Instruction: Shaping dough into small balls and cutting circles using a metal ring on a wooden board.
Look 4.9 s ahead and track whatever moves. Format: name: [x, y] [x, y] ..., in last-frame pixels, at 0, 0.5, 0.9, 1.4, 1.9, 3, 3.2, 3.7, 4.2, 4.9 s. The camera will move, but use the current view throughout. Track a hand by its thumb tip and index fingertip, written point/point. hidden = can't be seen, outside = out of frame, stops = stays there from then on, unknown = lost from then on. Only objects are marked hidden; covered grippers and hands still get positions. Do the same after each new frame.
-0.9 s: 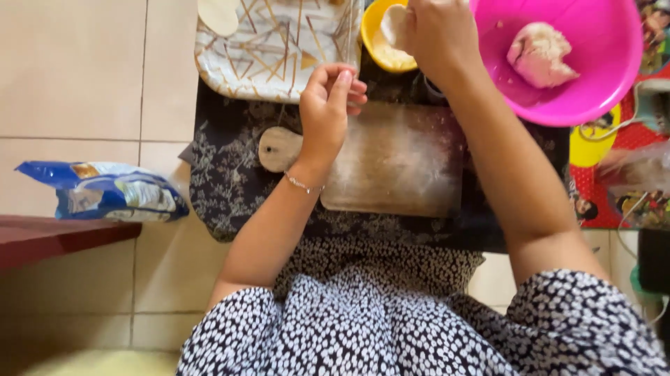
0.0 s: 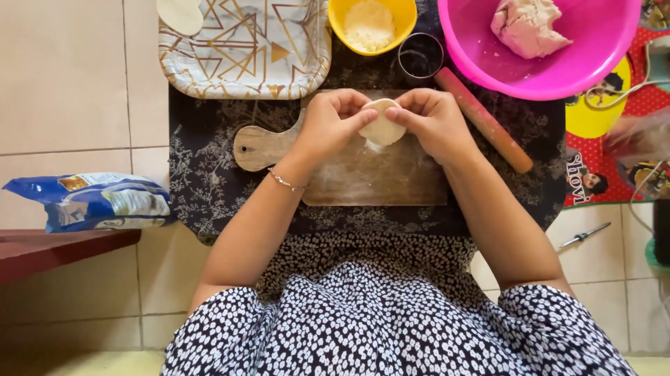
left hand: [378, 116]/[376, 106] [377, 118]/[374, 108] [382, 129]/[376, 103] [386, 134]/[380, 99] [383, 117]/[380, 104] [380, 117]/[378, 107] [380, 119]/[378, 109] [384, 127]/[379, 115] [383, 136]/[379, 108] [380, 132]/[376, 118]

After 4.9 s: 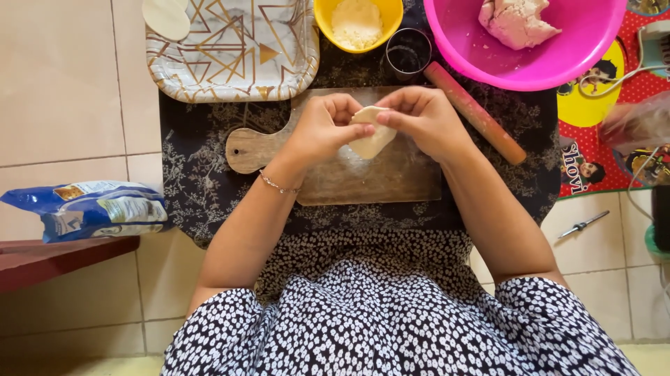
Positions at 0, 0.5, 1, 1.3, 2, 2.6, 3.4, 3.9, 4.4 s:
flat round piece of dough: [372, 133] [374, 132] [376, 131] [374, 126] [378, 129] [377, 118] [380, 124] [378, 123] [374, 126]
left hand: [373, 130]/[369, 115] [372, 121]/[369, 117] [373, 115]/[371, 108] [370, 119]/[369, 118] [373, 125]/[370, 125] [373, 120]/[370, 111] [375, 121]/[371, 118] [375, 128]/[372, 118] [376, 116]/[373, 114]

